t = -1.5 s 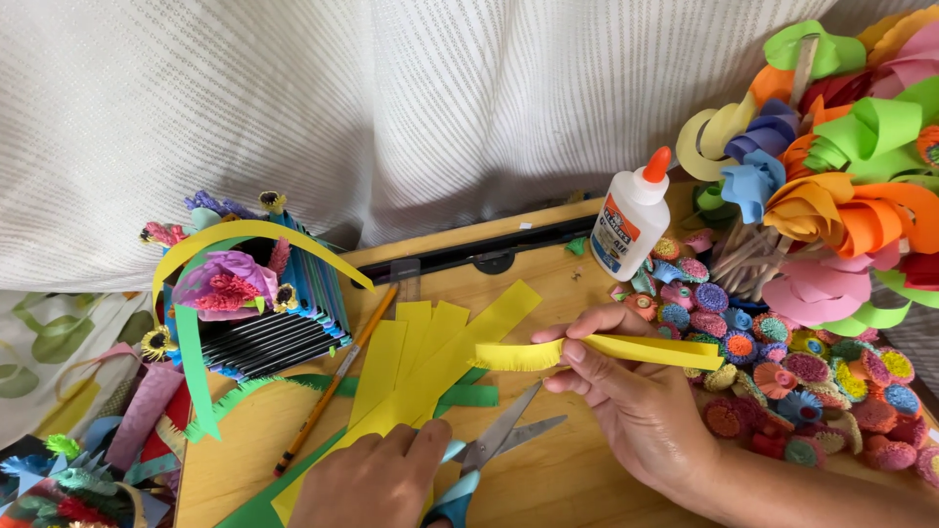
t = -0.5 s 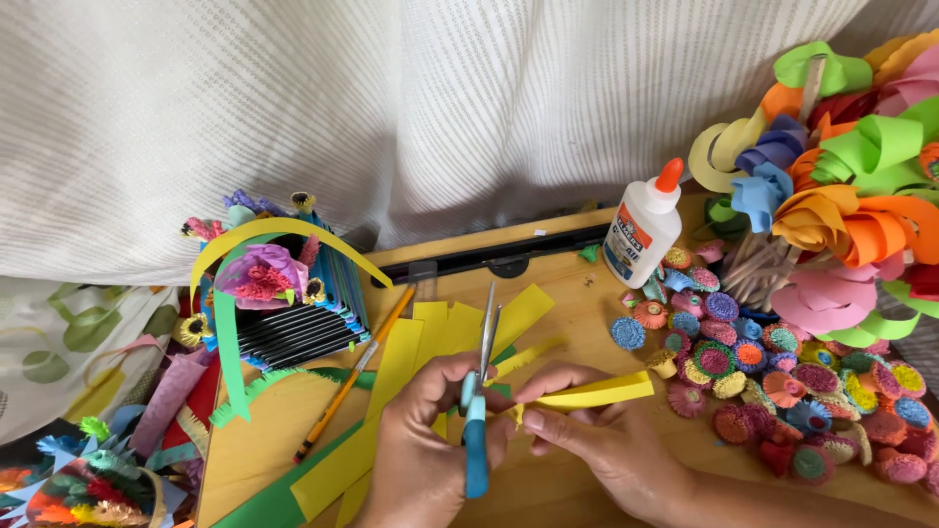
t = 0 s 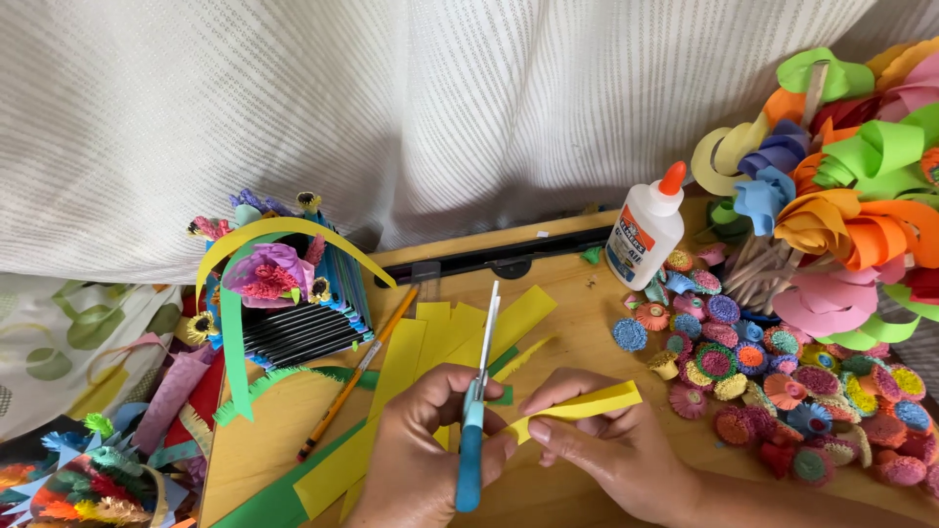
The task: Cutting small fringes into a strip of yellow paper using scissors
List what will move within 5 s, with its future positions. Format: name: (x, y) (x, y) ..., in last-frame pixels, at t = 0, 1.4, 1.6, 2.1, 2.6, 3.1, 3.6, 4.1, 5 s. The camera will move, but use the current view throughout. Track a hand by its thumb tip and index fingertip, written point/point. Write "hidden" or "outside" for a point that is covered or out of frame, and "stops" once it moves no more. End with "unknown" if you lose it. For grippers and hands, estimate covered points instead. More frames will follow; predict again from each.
blue-handled scissors: (477, 396) (474, 404) (489, 407) (461, 400) (499, 440) (494, 438) (513, 429) (520, 425) (521, 423)
fringed yellow paper strip: (540, 419) (514, 445) (524, 442) (511, 420) (573, 345) (584, 339) (572, 359) stops
left hand: (517, 443)/(498, 401) (497, 453)/(489, 416) (504, 449)/(498, 422) (491, 423)/(459, 371) (519, 500)/(476, 450) (510, 512)/(474, 459) (534, 489)/(513, 438) (545, 482)/(521, 432) (538, 479)/(524, 444)
right hand: (534, 427)/(522, 414) (541, 441)/(507, 407) (524, 433)/(511, 424) (530, 417)/(504, 429) (560, 350)/(554, 330) (578, 343)/(576, 330) (565, 370)/(565, 350) (560, 371)/(562, 354) (555, 373)/(559, 356)

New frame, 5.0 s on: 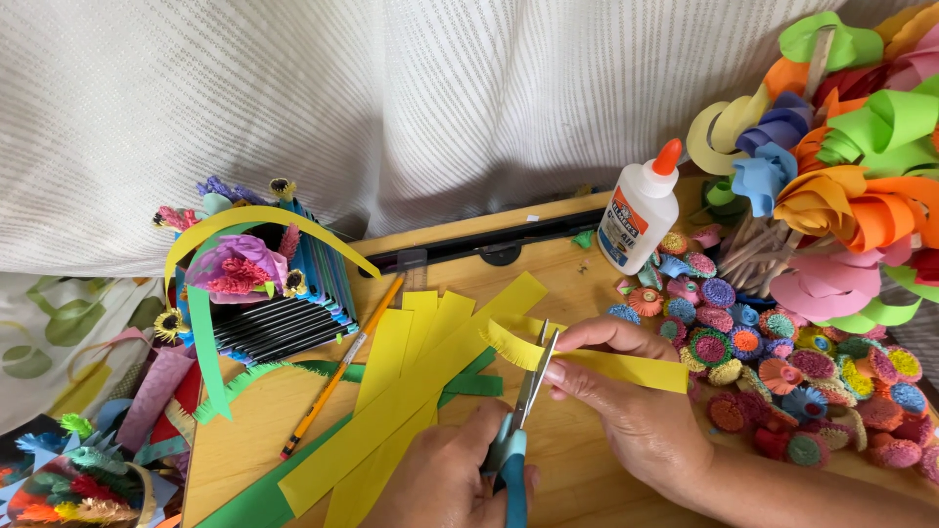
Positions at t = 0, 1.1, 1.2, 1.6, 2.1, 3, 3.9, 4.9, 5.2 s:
left hand: (535, 478)/(520, 441) (528, 469)/(517, 437) (533, 477)/(519, 439) (510, 468)/(509, 434) (536, 484)/(522, 452) (533, 470)/(521, 445) (533, 471)/(517, 449) (518, 467)/(513, 436) (510, 463)/(517, 420)

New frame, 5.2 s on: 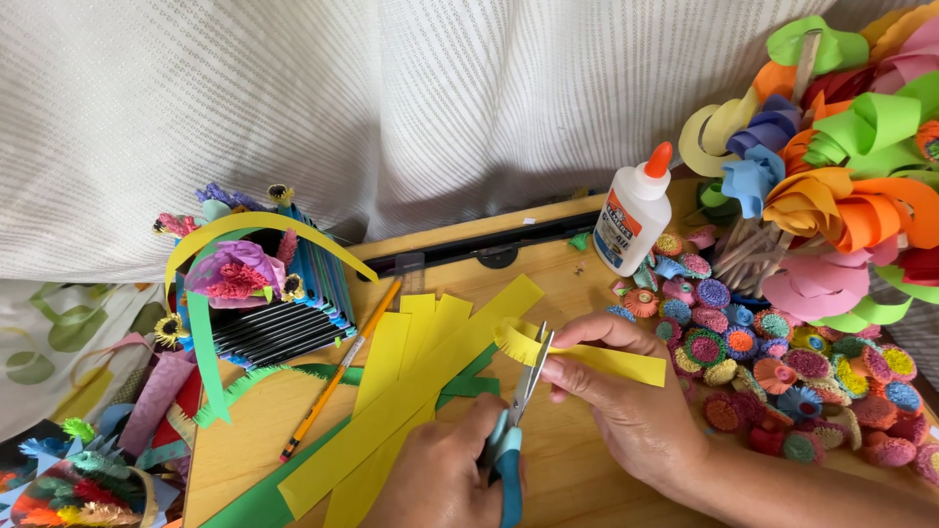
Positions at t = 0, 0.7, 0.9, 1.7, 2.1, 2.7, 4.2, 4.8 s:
blue-handled scissors: (514, 417) (518, 419) (514, 417) (514, 415) (516, 416) (505, 418) (477, 439) (486, 441)
left hand: (506, 464)/(512, 422) (532, 476)/(522, 445) (505, 464)/(506, 431) (508, 462)/(507, 429) (514, 467)/(513, 433) (489, 475)/(496, 422) (436, 493)/(474, 437) (512, 511)/(474, 450)
right hand: (547, 368)/(555, 350) (547, 370)/(552, 354) (546, 369)/(554, 351) (547, 369)/(552, 350) (548, 370)/(554, 350) (548, 371)/(557, 361) (571, 349)/(583, 348) (560, 359)/(569, 339)

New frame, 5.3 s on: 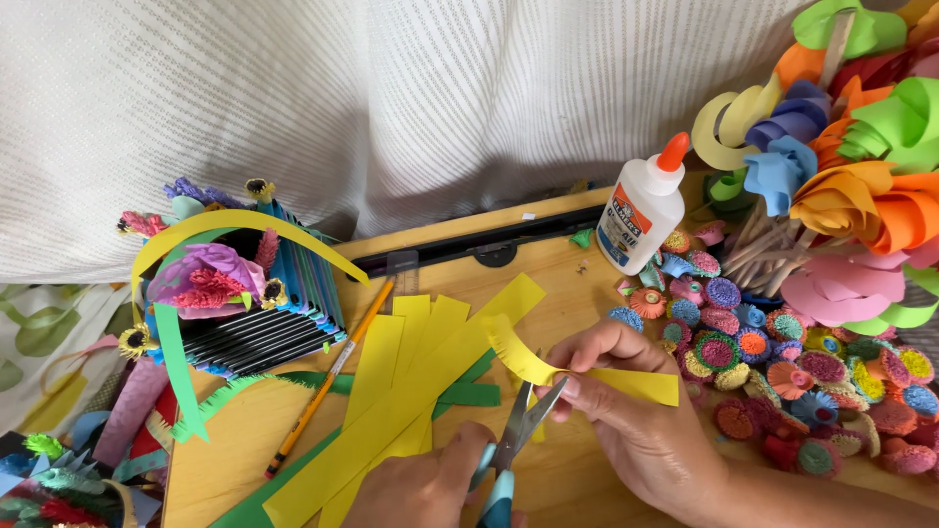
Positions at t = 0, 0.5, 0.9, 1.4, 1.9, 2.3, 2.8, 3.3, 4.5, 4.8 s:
left hand: (529, 518)/(480, 459) (521, 514)/(483, 452) (520, 513)/(484, 459) (494, 520)/(481, 471) (505, 513)/(485, 465) (491, 519)/(485, 466) (479, 520)/(485, 467) (474, 518)/(483, 467) (469, 515)/(479, 457) outside/(482, 459)
right hand: (565, 382)/(580, 377) (557, 385)/(574, 378) (559, 387)/(575, 380) (556, 392)/(575, 385) (556, 394)/(572, 387) (554, 393)/(571, 385) (555, 389)/(571, 382) (556, 388)/(572, 384) (562, 395)/(557, 386) (564, 391)/(559, 379)

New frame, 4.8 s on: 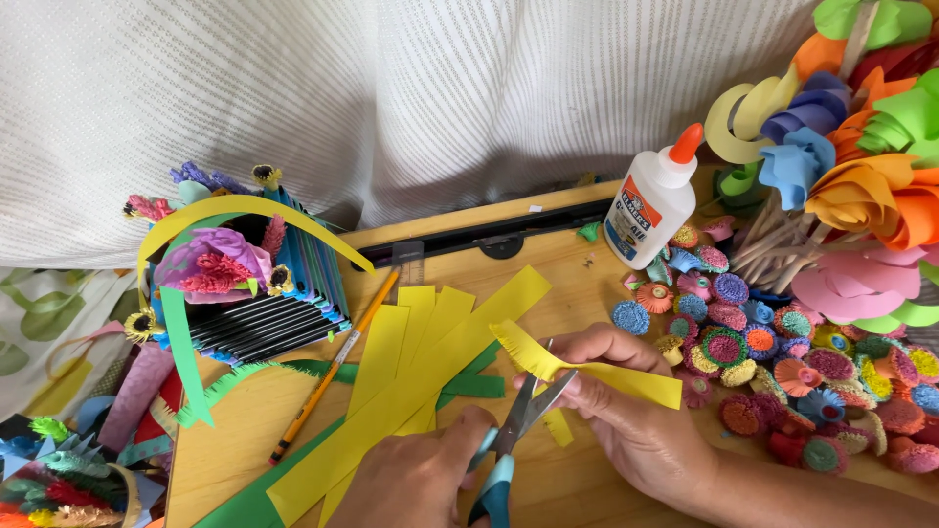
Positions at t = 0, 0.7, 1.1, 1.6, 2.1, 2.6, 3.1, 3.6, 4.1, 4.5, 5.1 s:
left hand: (470, 519)/(484, 449) (492, 518)/(496, 451) (501, 512)/(496, 455) (493, 512)/(494, 456) (490, 513)/(497, 452) (489, 511)/(499, 453) (469, 512)/(489, 450) (487, 513)/(497, 453) (488, 519)/(491, 456) (496, 514)/(495, 448) (507, 511)/(494, 462)

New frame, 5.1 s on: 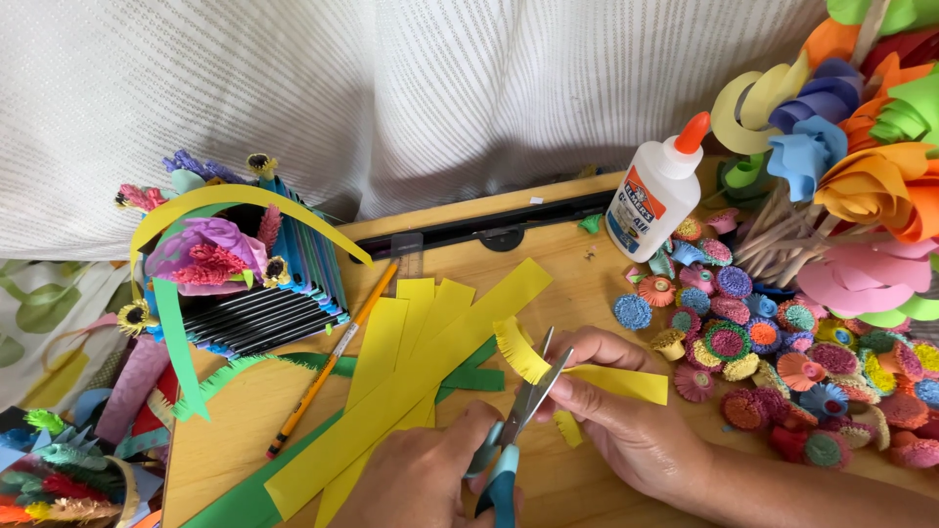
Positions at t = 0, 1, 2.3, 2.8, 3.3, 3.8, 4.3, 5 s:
right hand: (556, 385)/(550, 376) (556, 384)/(552, 377) (558, 378)/(557, 368) (571, 374)/(558, 359) (558, 376)/(561, 364) (569, 363)/(556, 344) (569, 370)/(570, 349) (563, 373)/(571, 357)

